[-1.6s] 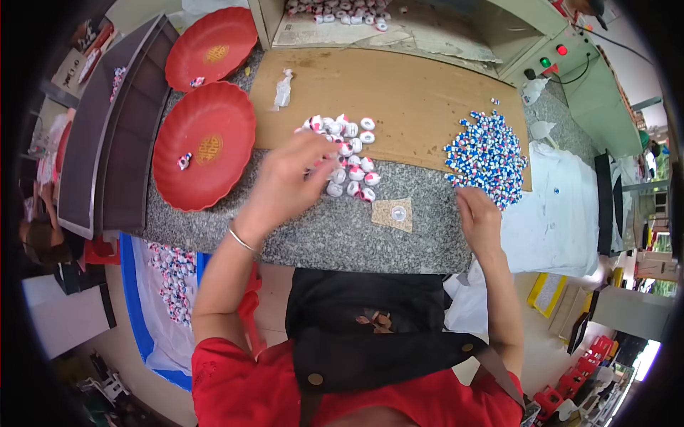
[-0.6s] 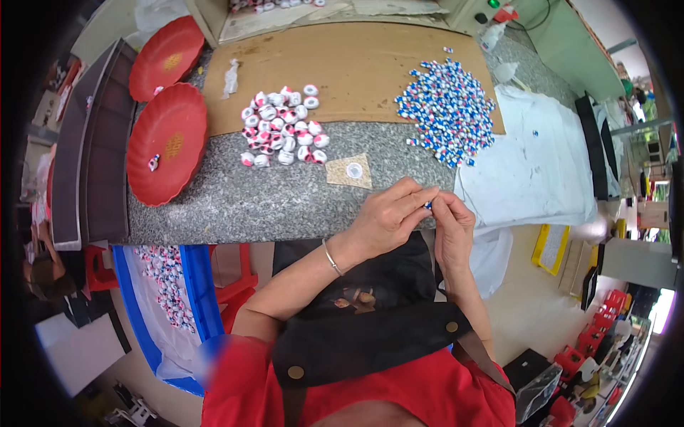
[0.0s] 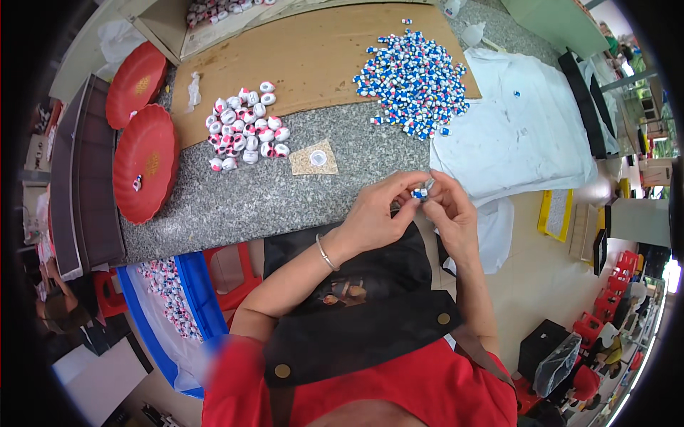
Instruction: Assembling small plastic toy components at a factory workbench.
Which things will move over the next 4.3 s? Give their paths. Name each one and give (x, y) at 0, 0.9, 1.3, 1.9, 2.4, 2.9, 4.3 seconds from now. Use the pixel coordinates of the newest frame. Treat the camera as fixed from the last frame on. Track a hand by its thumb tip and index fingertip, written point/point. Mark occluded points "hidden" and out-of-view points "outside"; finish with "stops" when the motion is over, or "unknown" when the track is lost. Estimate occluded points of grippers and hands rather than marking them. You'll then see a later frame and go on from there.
small blue toy body: (419, 194) (405, 184) (408, 193) (407, 197) (400, 183) hidden (387, 175)
left hand: (417, 203)/(424, 179) (401, 192)/(399, 177) (401, 198)/(404, 188) (398, 196)/(401, 194) (386, 185)/(391, 180) (389, 191)/(393, 186) (372, 173)/(381, 165)
right hand: (431, 192)/(428, 194) (414, 194)/(414, 183) (413, 190)/(416, 191) (406, 190)/(410, 182) (424, 172)/(426, 172) (401, 186)/(400, 183) (397, 184)/(396, 159)

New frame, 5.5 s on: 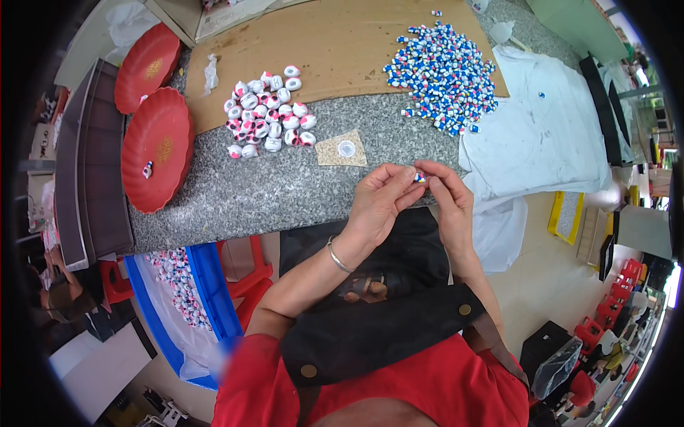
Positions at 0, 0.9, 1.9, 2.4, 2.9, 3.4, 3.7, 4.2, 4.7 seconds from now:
small blue toy body: (419, 178) (458, 195) (461, 195) (466, 190) (467, 188) (467, 193) (535, 150) (551, 97) (543, 61)
left hand: (404, 170)/(410, 174) (445, 192)/(451, 191) (451, 193)/(454, 187) (451, 186)/(461, 183) (457, 192)/(464, 182) (459, 193)/(463, 184) (451, 187)/(457, 186) (377, 189)/(383, 185) (374, 205)/(381, 200)
right hand: (431, 177)/(420, 166) (456, 205)/(457, 187) (458, 201)/(461, 184) (463, 198)/(463, 179) (466, 194)/(462, 174) (465, 196)/(464, 177) (532, 155)/(522, 143) (551, 98)/(551, 95) (541, 62)/(541, 58)

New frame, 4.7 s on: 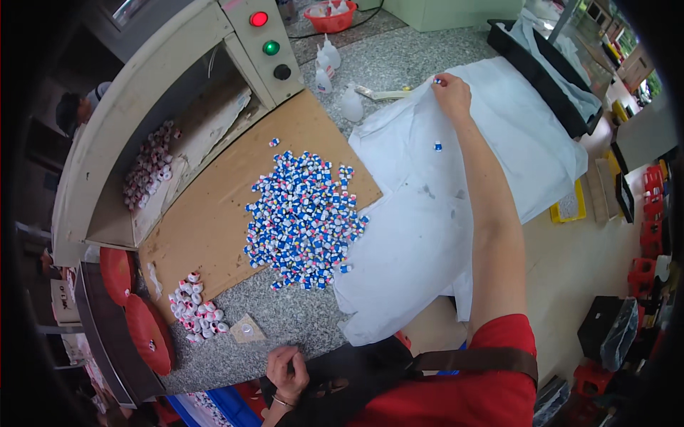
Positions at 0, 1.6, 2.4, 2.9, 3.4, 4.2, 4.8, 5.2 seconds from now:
small blue toy body: (437, 146) (326, 312) (294, 328) (326, 285) (455, 102) hidden hidden hidden
small blue toy body: hidden hidden hidden hidden hidden hidden (339, 283) (307, 307)
left hand: (296, 353)/(296, 352) (308, 337)/(302, 325) (278, 344)/(277, 337) (288, 344)/(286, 338) (274, 355)/(272, 352) (280, 357)/(278, 354) (219, 339)/(211, 335) (223, 325)/(218, 320)
right hand: (435, 84)/(435, 77) (333, 313)/(323, 304) (295, 335)/(286, 327) (319, 301)/(314, 291) (449, 108)/(450, 102) (366, 253)/(366, 246) (345, 287)/(334, 279) (310, 309)/(306, 303)

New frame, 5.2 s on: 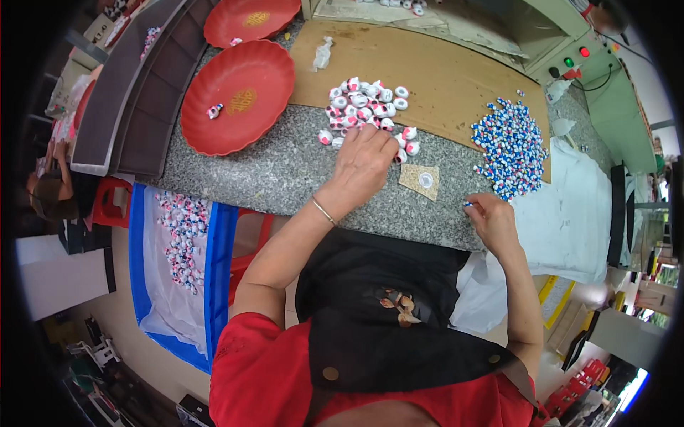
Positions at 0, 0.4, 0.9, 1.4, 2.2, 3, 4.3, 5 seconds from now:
small blue toy body: (468, 204) (457, 202) (447, 191) (435, 179) (416, 213) (222, 115) (216, 119) (216, 119)
white and pink toy head: (384, 164) (383, 180) (379, 193) (406, 188) (409, 212) (217, 119) (211, 125) (211, 125)
white and pink toy head: (400, 156) (400, 156) (400, 156) (400, 156) (400, 156) (400, 156) (392, 207) (393, 196)
small blue toy body: hidden hidden hidden hidden hidden hidden (459, 182) (426, 180)
left hand: (383, 155)/(391, 147) (377, 191)/(385, 173) (379, 205)/(383, 182) (406, 199)/(409, 178) (405, 210)/(421, 206) (223, 119)/(217, 99) (385, 214)/(395, 196) (392, 207)/(397, 183)
right hand: (470, 207)/(471, 200) (460, 204)/(459, 197) (436, 186)/(432, 180) (437, 186)/(436, 178) (421, 218)/(417, 207) (480, 178)/(476, 165) (464, 189)/(461, 182) (434, 186)/(432, 180)

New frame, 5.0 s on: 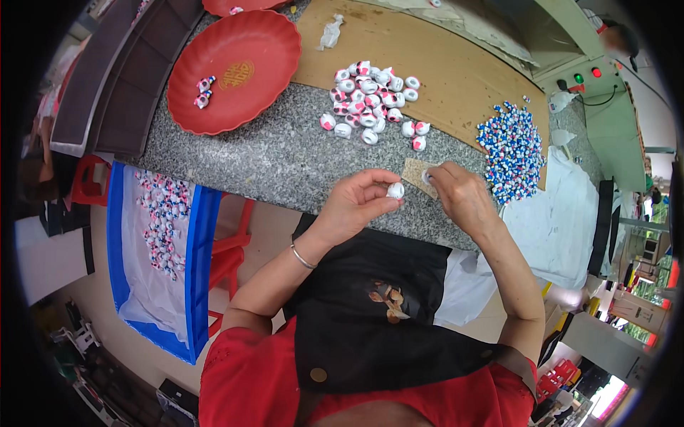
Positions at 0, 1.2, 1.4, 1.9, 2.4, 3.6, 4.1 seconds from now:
white and pink toy head: (395, 191) (419, 197) (336, 134) (208, 108) stops
small blue toy body: (430, 176) (425, 192) (348, 126) (211, 99) stops
white and pink toy head: (422, 128) (422, 128) (422, 128) (422, 128) hidden (404, 179) (418, 209)
small blue toy body: hidden hidden hidden (485, 186) (472, 186) (437, 174) (427, 208)
left hand: (393, 202)/(399, 177) (409, 189)/(424, 181) (336, 140)/(343, 121) (313, 115)/(319, 98) (406, 144)/(422, 143) (402, 192)/(405, 169) (412, 213)/(425, 202)
right hand: (435, 183)/(434, 176) (469, 195)/(462, 188) (497, 198)/(497, 191) (483, 196)/(482, 186) (465, 191)/(467, 183) (437, 182)/(436, 172) (430, 212)/(428, 204)

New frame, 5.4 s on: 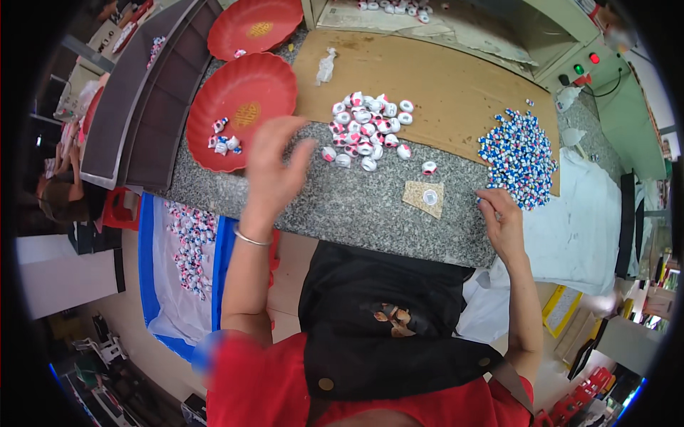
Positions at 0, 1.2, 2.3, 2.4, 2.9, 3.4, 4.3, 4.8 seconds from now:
white and pink toy head: (429, 168) (377, 202) (421, 225) (421, 225) (269, 137) (258, 128) stops
small blue toy body: (479, 196) hidden (429, 227) (427, 227) (277, 131) (251, 128) stops
white and pink toy head: (404, 151) (404, 151) (404, 151) (404, 151) (404, 151) (404, 151) (377, 224) (385, 204)
small blue toy body: hidden hidden hidden hidden (493, 194) (474, 199) (431, 195) (430, 195)
left hand: (310, 145)/(306, 124) (382, 219)/(387, 190) (414, 229)/(429, 219) (412, 225)/(428, 218) (272, 145)/(272, 126) (365, 159)/(372, 144) (371, 226)/(383, 212) (375, 207)/(387, 189)
right hand: (485, 201)/(481, 193) (436, 203)/(436, 199) (428, 237)/(428, 226) (426, 234)/(428, 223) (493, 198)/(492, 189) (474, 205)/(471, 196) (440, 202)/(435, 192) (436, 201)/(434, 192)

